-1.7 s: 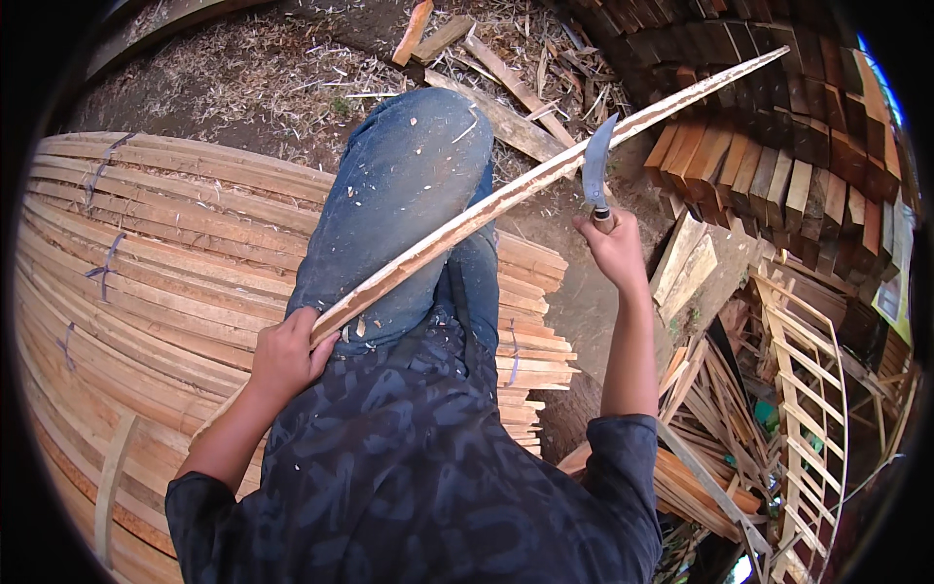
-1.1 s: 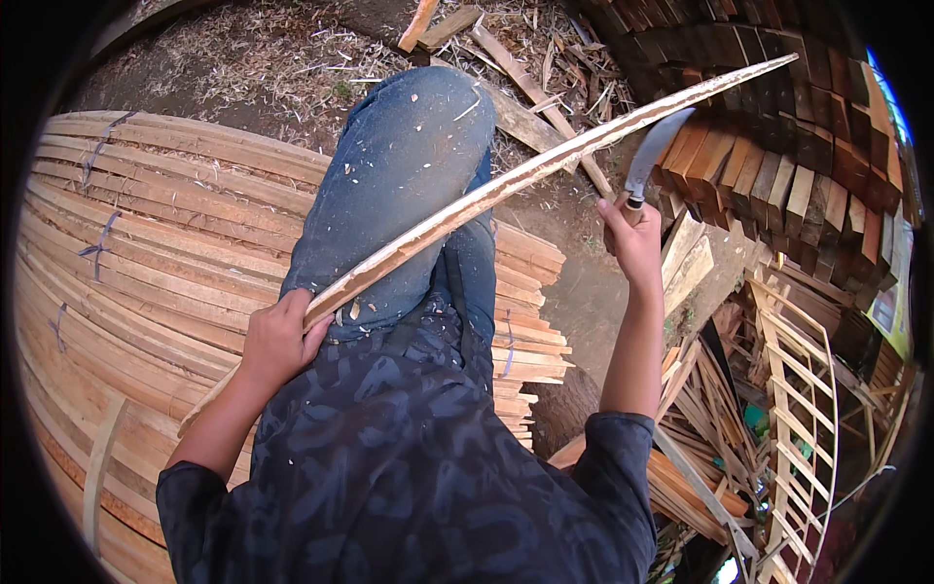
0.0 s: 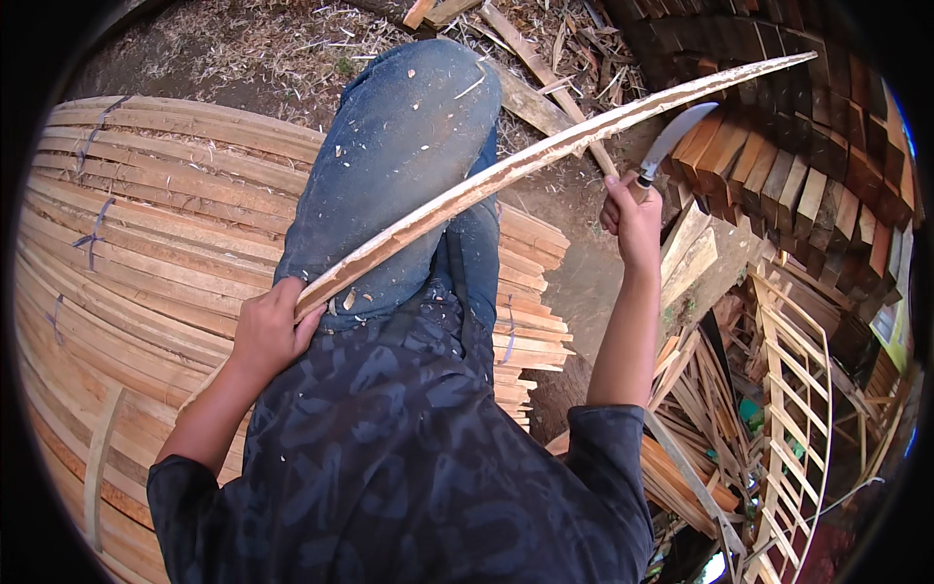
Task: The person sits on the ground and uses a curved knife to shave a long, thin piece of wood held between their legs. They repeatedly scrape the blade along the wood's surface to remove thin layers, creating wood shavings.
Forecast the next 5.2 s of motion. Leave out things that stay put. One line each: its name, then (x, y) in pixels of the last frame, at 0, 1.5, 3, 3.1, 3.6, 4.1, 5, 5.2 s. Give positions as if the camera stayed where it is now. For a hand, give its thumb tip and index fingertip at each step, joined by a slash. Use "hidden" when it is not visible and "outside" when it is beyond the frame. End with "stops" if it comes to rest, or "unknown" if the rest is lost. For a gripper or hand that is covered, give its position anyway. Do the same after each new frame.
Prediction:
curved knife: (660, 149) (605, 153) (687, 161) (601, 147) (616, 143) (635, 147) (518, 178) (601, 145)
right hand: (613, 179)/(618, 204) (591, 183)/(604, 201) (598, 169)/(606, 191) (577, 182)/(589, 201) (581, 173)/(592, 193) (575, 176)/(585, 186) (545, 190)/(562, 199) (594, 166)/(606, 191)

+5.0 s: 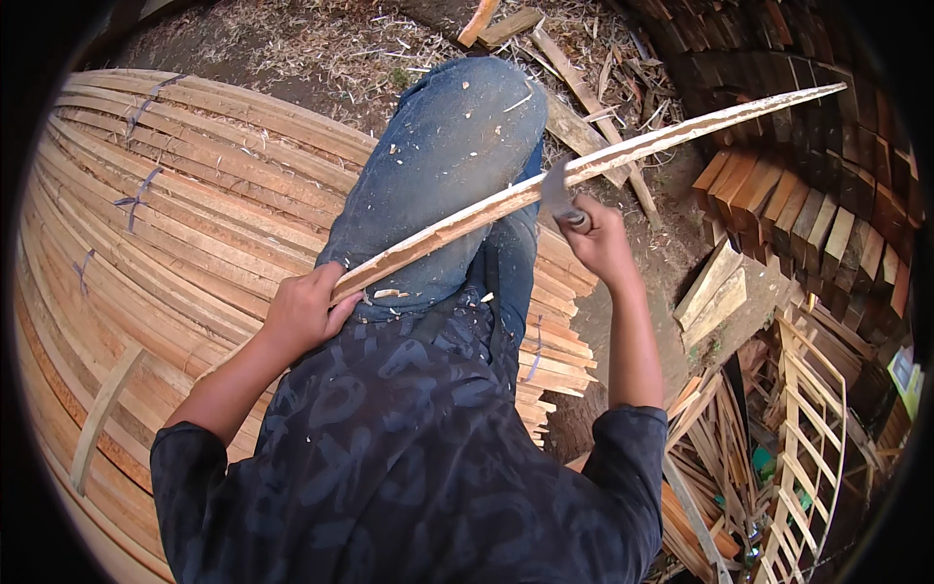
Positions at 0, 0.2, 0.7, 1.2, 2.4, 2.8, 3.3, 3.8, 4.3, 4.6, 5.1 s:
long thin wooden strip: (511, 200) (514, 196) (514, 194) (512, 190) (495, 188) (505, 172) (523, 151) (502, 146) (500, 147) (509, 148) (507, 142)
curved knife: (558, 196) (637, 169) (624, 172) (614, 167) (501, 213) (552, 197) (642, 170) (539, 182) (560, 169) (570, 166) (590, 183)
left hand: (358, 299)/(337, 280) (360, 295)/(340, 277) (358, 294)/(338, 277) (358, 294)/(338, 277) (355, 286)/(339, 271) (354, 283)/(337, 269) (351, 278)/(333, 270) (341, 278)/(330, 264) (341, 277)/(339, 261) (344, 278)/(337, 265) (340, 279)/(328, 271)
right hand: (582, 209)/(598, 219) (630, 190)/(640, 214) (600, 202)/(610, 215) (609, 196)/(620, 211) (507, 249)/(528, 240) (555, 243)/(573, 240) (633, 210)/(638, 219) (544, 213)/(557, 237) (568, 190)/(591, 217) (609, 184)/(613, 216) (592, 212)/(585, 241)

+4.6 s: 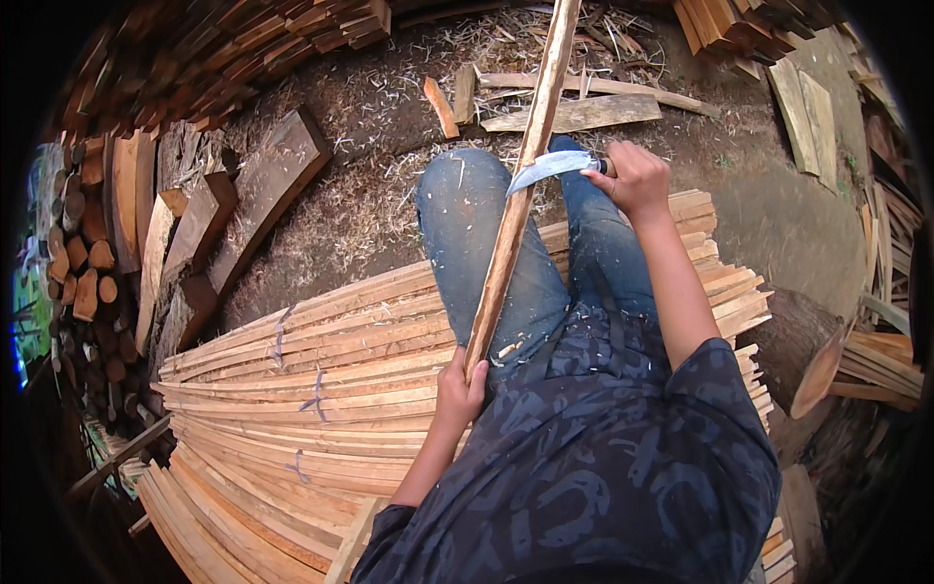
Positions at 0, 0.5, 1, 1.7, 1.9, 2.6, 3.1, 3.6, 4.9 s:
curved knife: (560, 162) (580, 160) (550, 190) (545, 239) (543, 235) (659, 73) (554, 223) (561, 201) (567, 119)
right hand: (593, 146)/(628, 161) (599, 179)/(625, 200) (566, 204)/(591, 217) (566, 251)/(604, 251) (561, 247)/(603, 248) (662, 102)/(677, 141) (574, 239)/(617, 241) (580, 205)/(630, 200) (584, 131)/(636, 123)

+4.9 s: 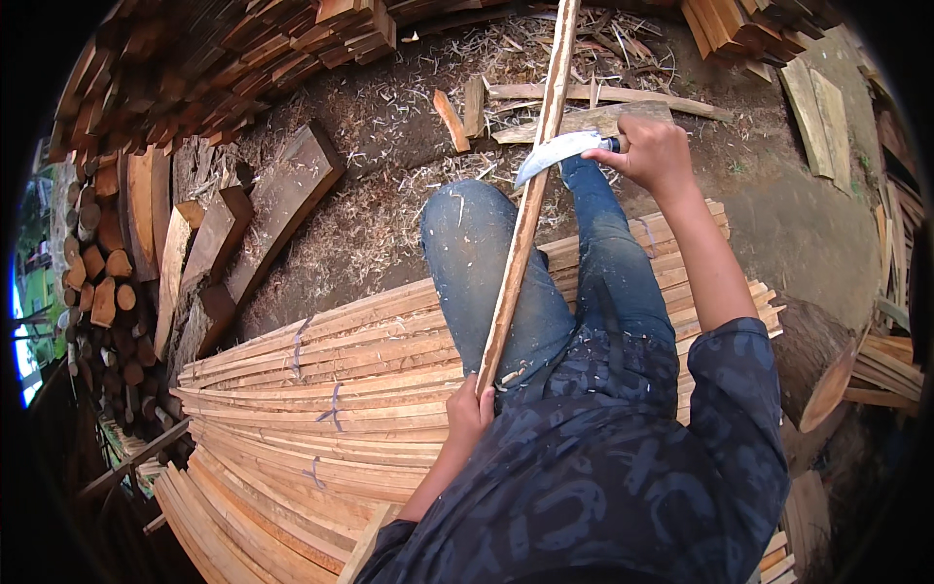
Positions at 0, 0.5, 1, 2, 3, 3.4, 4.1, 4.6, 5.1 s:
long thin wooden strip: (530, 207) (534, 206) (511, 205) (529, 198) (516, 203) (520, 202) (530, 204) (543, 207) (552, 196)
curved knife: (566, 146) (673, 81) (575, 169) (710, 49) (573, 170) (574, 160) (622, 220) (580, 151) (601, 101)
left hand: (493, 386)/(482, 381) (496, 385)/(486, 382) (474, 384)/(479, 388) (483, 369)/(480, 380) (484, 372)/(478, 376) (486, 371)/(479, 374) (494, 380)/(481, 385) (497, 389)/(483, 389) (502, 383)/(486, 388)
right hand: (583, 158)/(637, 146) (686, 105)/(706, 138) (588, 186)/(619, 207) (700, 75)/(705, 114) (586, 185)/(632, 190) (592, 164)/(636, 174) (617, 230)/(628, 245) (637, 158)/(642, 156) (654, 105)/(656, 104)

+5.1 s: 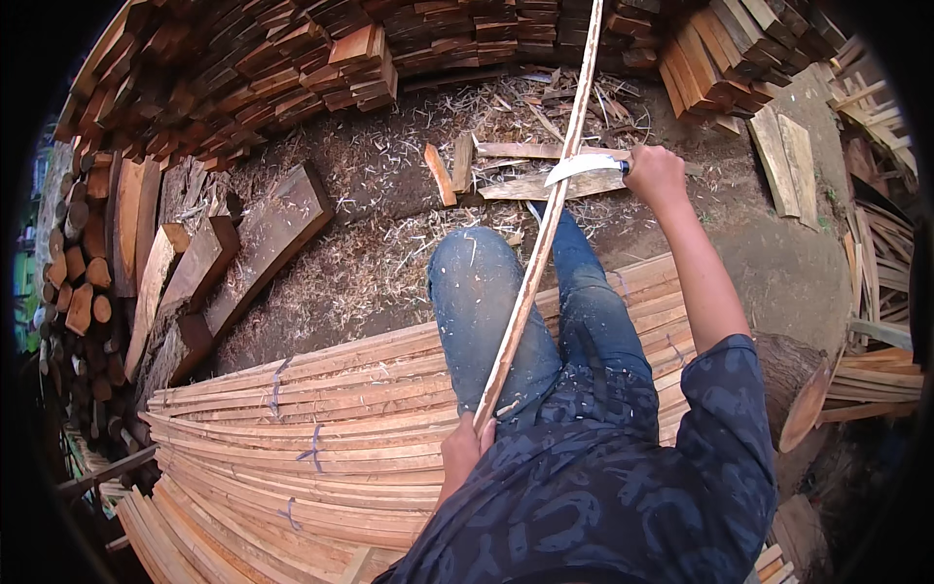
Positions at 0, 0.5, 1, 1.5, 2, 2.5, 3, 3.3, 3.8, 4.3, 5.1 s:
long thin wooden strip: (541, 248) (535, 245) (526, 244) (536, 243) (547, 252) (532, 253) (524, 246) (530, 242) (511, 252) (519, 250) (520, 249)
curved knife: (590, 162) (617, 95) (594, 110) (631, 286) (613, 230) (576, 220) (574, 175) (705, 116) (556, 175) (584, 97) (549, 164)
right hand: (635, 165)/(637, 164) (645, 143)/(650, 147) (643, 140)/(649, 142) (626, 293)/(628, 301) (620, 247)/(629, 268) (587, 231)/(628, 231) (589, 170)/(631, 171) (709, 138)/(723, 173) (568, 183)/(612, 171) (594, 108)/(639, 123) (564, 175)/(609, 166)

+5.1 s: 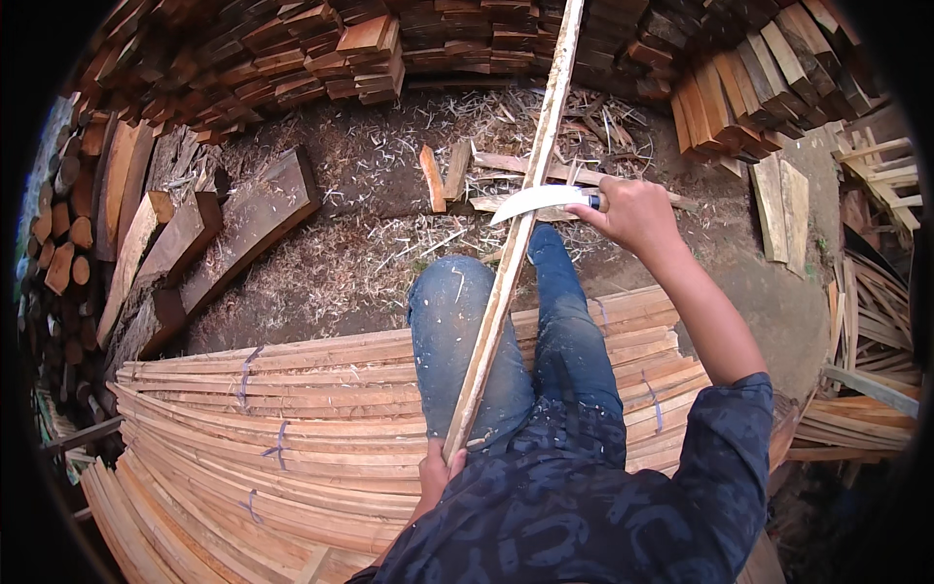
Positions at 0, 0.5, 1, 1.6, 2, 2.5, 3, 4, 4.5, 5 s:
long thin wooden strip: (506, 273) (509, 272) (528, 270) (532, 269) (530, 271) (537, 264) (535, 270) (529, 268) (543, 285) (540, 291)
curved knife: (550, 196) (532, 220) (607, 194) (573, 231) (576, 200) (572, 207) (580, 202) (542, 279) (559, 272) (570, 290)
right hand: (564, 211)/(611, 205) (556, 221)/(602, 205) (614, 212)/(636, 237) (589, 242)/(633, 240) (589, 208)/(640, 199) (577, 228)/(625, 229) (596, 210)/(639, 216) (546, 299)/(576, 300) (576, 309)/(588, 309) (593, 308)/(621, 303)

